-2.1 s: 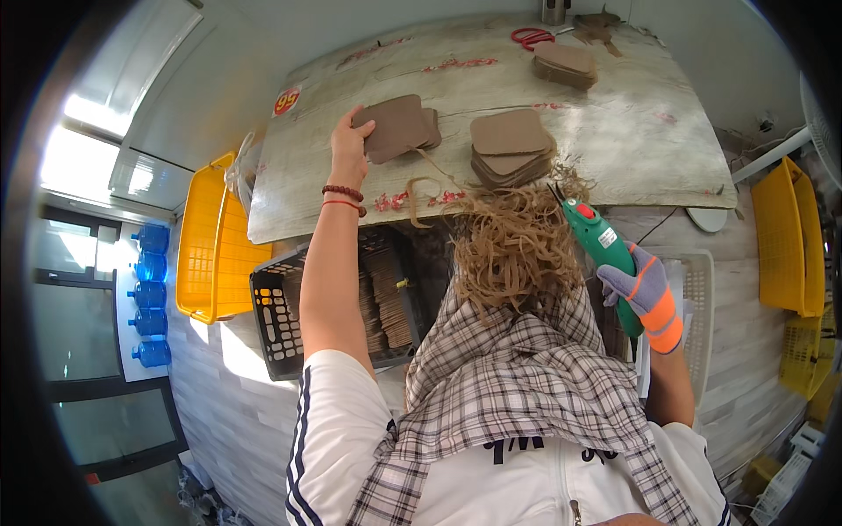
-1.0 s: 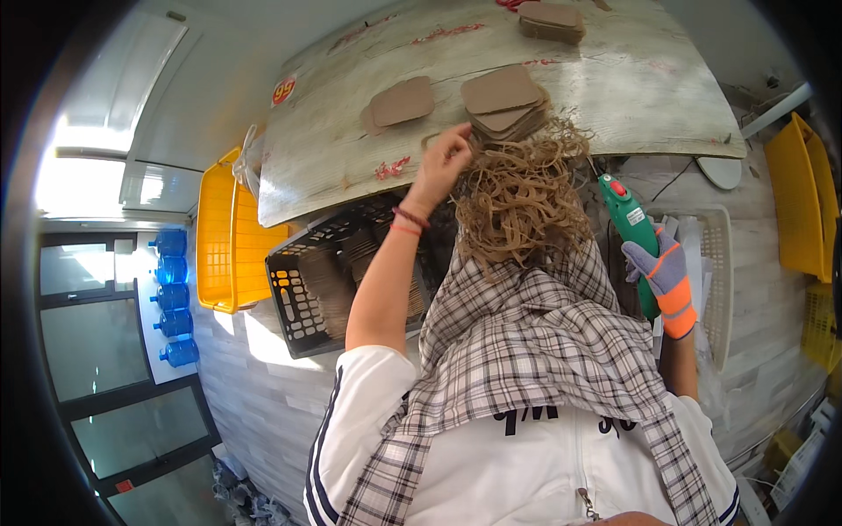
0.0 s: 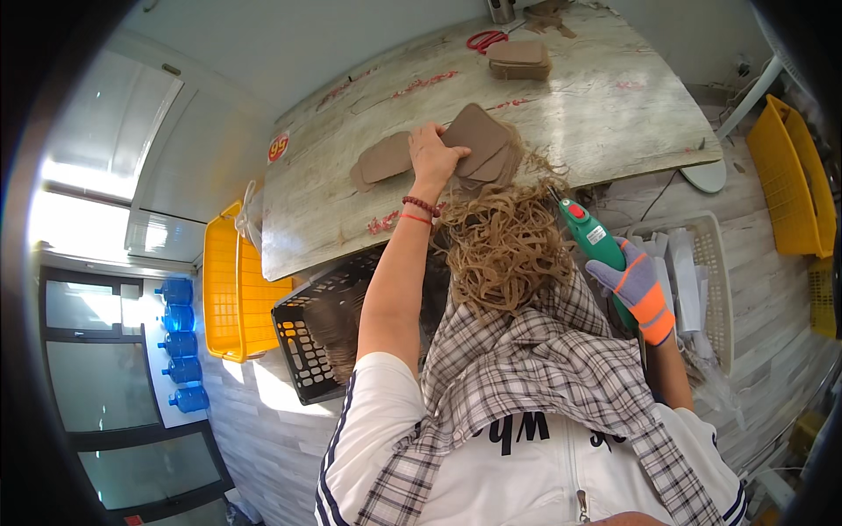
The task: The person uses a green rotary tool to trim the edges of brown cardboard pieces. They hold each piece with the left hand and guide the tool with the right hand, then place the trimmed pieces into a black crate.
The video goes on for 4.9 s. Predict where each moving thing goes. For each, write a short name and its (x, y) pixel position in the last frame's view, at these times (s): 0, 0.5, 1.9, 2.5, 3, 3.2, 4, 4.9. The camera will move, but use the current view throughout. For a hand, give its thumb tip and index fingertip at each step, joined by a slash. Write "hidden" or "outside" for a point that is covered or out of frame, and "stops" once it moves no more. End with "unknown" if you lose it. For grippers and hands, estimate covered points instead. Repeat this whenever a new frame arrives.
green electric cutting tool: (599, 246) (587, 217) (614, 230) (593, 231) (589, 248) (578, 247) (586, 229) (591, 238)
brown cardboard piece: (474, 138) (464, 130) (504, 183) (510, 219) (478, 222) (488, 235) (374, 156) (374, 156)
brown cardboard piece: hidden hidden (477, 150) (477, 150) (477, 150) (477, 150) (477, 150) (494, 140)
left hand: (464, 148)/(444, 136) (472, 146)/(456, 132) (493, 202)/(490, 171) (491, 231)/(496, 202) (467, 209)/(464, 193) (482, 221)/(480, 204) (360, 147)/(345, 139) (490, 158)/(471, 146)
right hand: (589, 266)/(601, 248) (573, 231)/(582, 218) (611, 254)/(614, 230) (588, 257)/(593, 238) (590, 273)/(591, 250) (579, 274)/(584, 250) (581, 248)/(585, 233) (584, 253)/(593, 238)

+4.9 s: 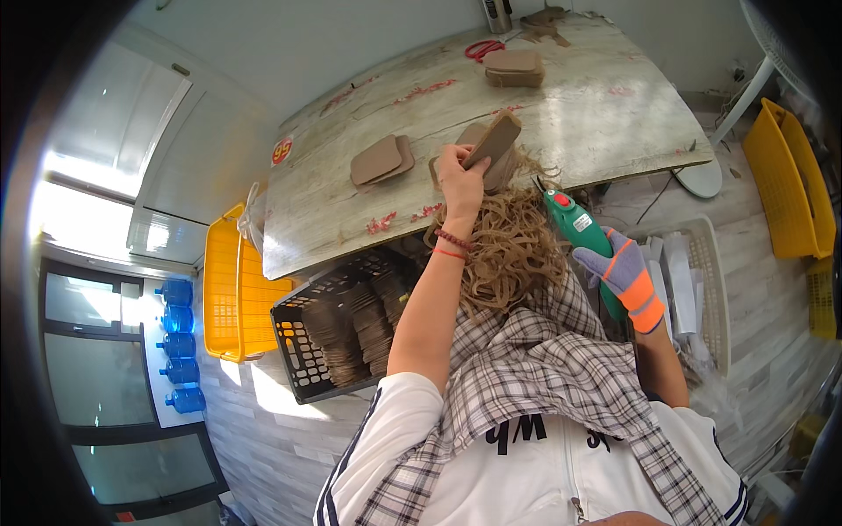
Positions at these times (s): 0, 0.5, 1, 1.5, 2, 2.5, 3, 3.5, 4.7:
green electric cutting tool: (584, 238) (577, 225) (587, 206) (605, 223) (589, 226) (581, 240) (543, 232) (583, 228) (585, 220)
brown cardboard piece: (491, 143) (470, 137) (508, 158) (499, 175) (506, 207) (468, 213) (475, 239) (371, 158) (371, 158)
brown cardboard piece: hidden hidden hidden (470, 152) (470, 152) (470, 152) (470, 152) (470, 152) (491, 137)
left hand: (487, 162)/(470, 150) (480, 151)/(474, 138) (516, 176)/(509, 158) (490, 193)/(487, 168) (497, 222)/(500, 191) (462, 203)/(459, 191) (480, 223)/(484, 209) (389, 148)/(369, 136) (499, 154)/(485, 142)
right hand: (577, 252)/(586, 239) (563, 241)/(576, 226) (572, 222)/(582, 213) (600, 247)/(604, 227) (583, 249)/(589, 226) (580, 262)/(585, 248) (538, 253)/(547, 236) (574, 243)/(582, 232) (573, 235)/(581, 225)

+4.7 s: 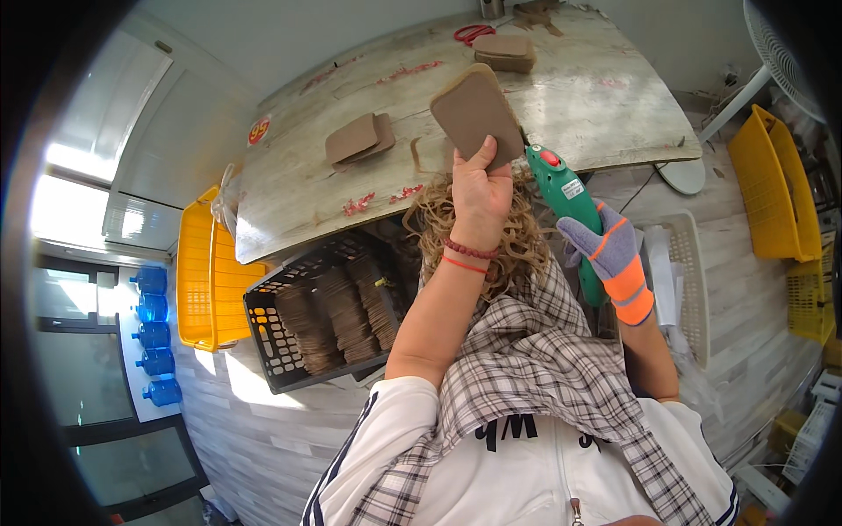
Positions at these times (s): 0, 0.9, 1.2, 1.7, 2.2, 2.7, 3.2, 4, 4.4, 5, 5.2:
green electric cutting tool: (572, 206) (589, 215) (566, 202) (555, 219) (523, 218) (561, 221) (576, 232) (561, 211) (572, 199) (588, 216) (574, 217)
brown cardboard piece: (476, 118) (480, 166) (483, 190) (441, 196) (450, 223) (344, 136) stops
brown cardboard piece: hidden (464, 140) (464, 140) (464, 140) (464, 140) (464, 140) (464, 140) (457, 123) (488, 141) (480, 171) (483, 191)
left hand: (484, 137)/(470, 124) (467, 186)/(469, 159) (469, 206)/(474, 178) (433, 190)/(428, 178) (453, 211)/(454, 198) (337, 129)/(314, 121) (478, 159)/(449, 141) (464, 140)/(453, 124) (493, 159)/(486, 145) (467, 190)/(468, 160) (469, 207)/(475, 176)
right hand: (560, 221)/(567, 212) (583, 237)/(590, 220) (562, 227)/(567, 211) (555, 241)/(559, 229) (520, 240)/(527, 225) (554, 236)/(560, 224) (567, 246)/(577, 233) (551, 228)/(559, 214) (558, 214)/(566, 203) (581, 240)/(588, 220) (569, 239)/(576, 221)

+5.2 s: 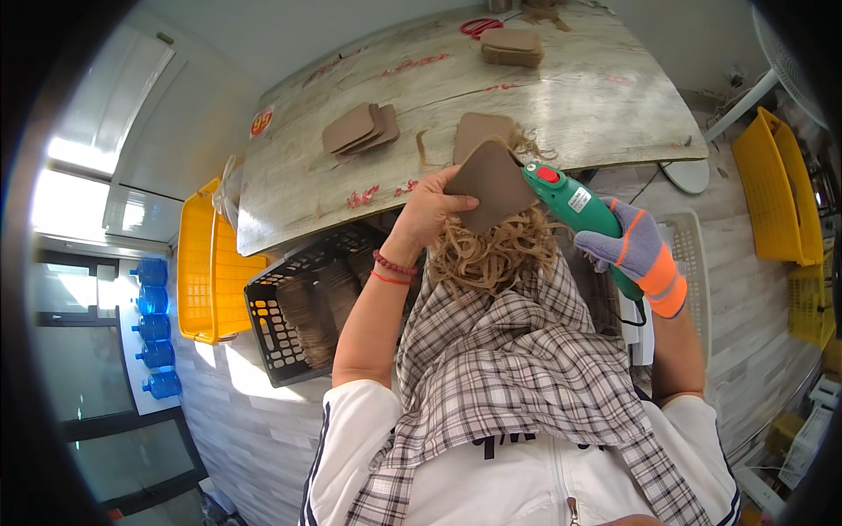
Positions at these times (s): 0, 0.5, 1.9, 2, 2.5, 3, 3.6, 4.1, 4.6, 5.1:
green electric cutting tool: (583, 214) (567, 213) (580, 220) (580, 222) (583, 222) (571, 203) (582, 188) (593, 209) (573, 203) (549, 214)
brown cardboard piece: (491, 185) (455, 193) (351, 127) stops
brown cardboard piece: (483, 133) (483, 133) (483, 133) (483, 133) (493, 132) (465, 107) (502, 139) (488, 163) (478, 188) (445, 190)
left hand: (476, 201)/(483, 170) (443, 189)/(439, 172) (426, 130)/(399, 116) (474, 148)/(442, 135) (479, 144)/(463, 133) (475, 127)/(457, 110) (510, 162)/(498, 139) (473, 186)/(477, 154) (461, 196)/(466, 173) (443, 177)/(441, 166)
right hand: (578, 236)/(584, 218) (564, 236)/(570, 223) (572, 235)/(579, 224) (575, 236)/(581, 224) (574, 234)/(582, 220) (559, 219)/(566, 204) (571, 204)/(576, 196) (587, 233)/(592, 213) (567, 227)/(573, 211) (547, 235)/(552, 219)

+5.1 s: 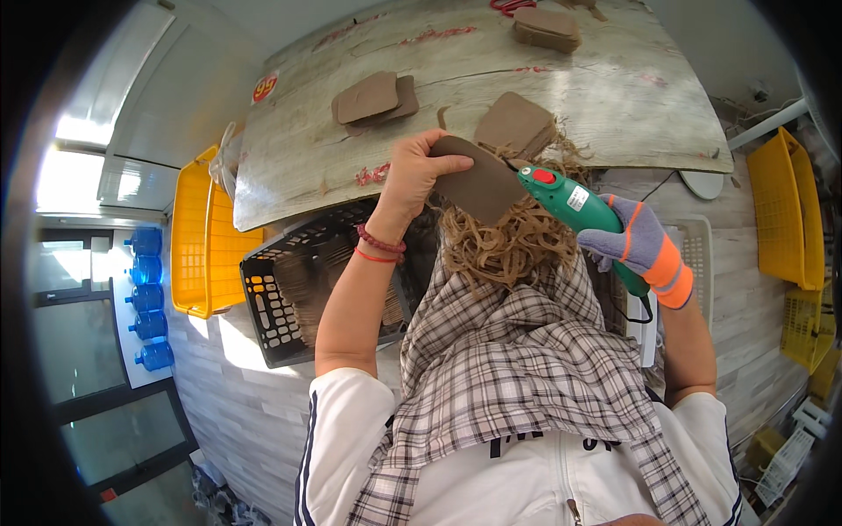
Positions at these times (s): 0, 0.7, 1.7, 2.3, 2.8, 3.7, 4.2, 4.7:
green electric cutting tool: (581, 214) (580, 196) (604, 204) (611, 198) (627, 211) (592, 214) (571, 218) (547, 192)
brown cardboard piece: (478, 179) (375, 106) (366, 97) stops
brown cardboard piece: (513, 124) (513, 124) (494, 84) (529, 118) (519, 147) (468, 172) (475, 194) (458, 175)
left hand: (469, 161)/(467, 148) (368, 101)/(359, 86) (501, 103)/(484, 86) (533, 136)/(519, 118) (505, 165)/(505, 139) (455, 162)/(447, 147) (471, 179)/(472, 164) (444, 156)/(447, 129)
right hand: (578, 238)/(582, 219) (572, 212)/(579, 200) (593, 219)/(600, 204) (598, 213)/(603, 202) (620, 233)/(622, 214) (589, 238)/(591, 222) (568, 244)/(573, 223) (542, 217)/(547, 198)

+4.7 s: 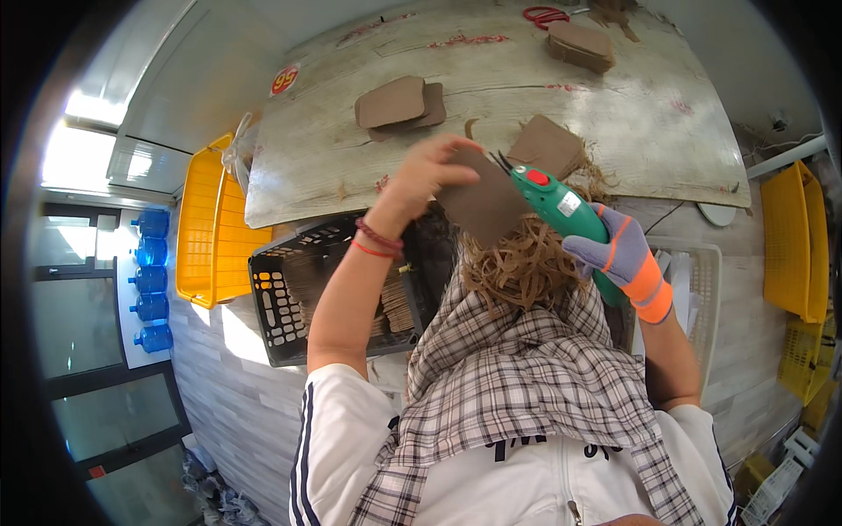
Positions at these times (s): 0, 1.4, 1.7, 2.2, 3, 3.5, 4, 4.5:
green electric cutting tool: (571, 220) (625, 240) (629, 242) (652, 228) (632, 241) (613, 250) (580, 226) (630, 248)
brown cardboard piece: (484, 196) (390, 101) (390, 101) (390, 101) (390, 101) (390, 101) (390, 101) hidden
brown cardboard piece: (546, 146) (525, 116) (543, 123) (574, 171) (550, 211) (509, 202) (517, 228) (400, 99)
left hand: (468, 173)/(472, 145) (516, 136)/(508, 118) (537, 144)/(527, 126) (563, 187)/(563, 164) (525, 214)/(536, 193) (497, 182)/(494, 165) (512, 209)/(522, 168) (408, 94)/(391, 74)
right hand: (565, 246)/(569, 225) (613, 255)/(616, 245) (618, 258)/(620, 244) (641, 242)/(642, 232) (626, 267)/(628, 248) (610, 275)/(612, 257) (578, 251)/(580, 232) (622, 262)/(624, 250)

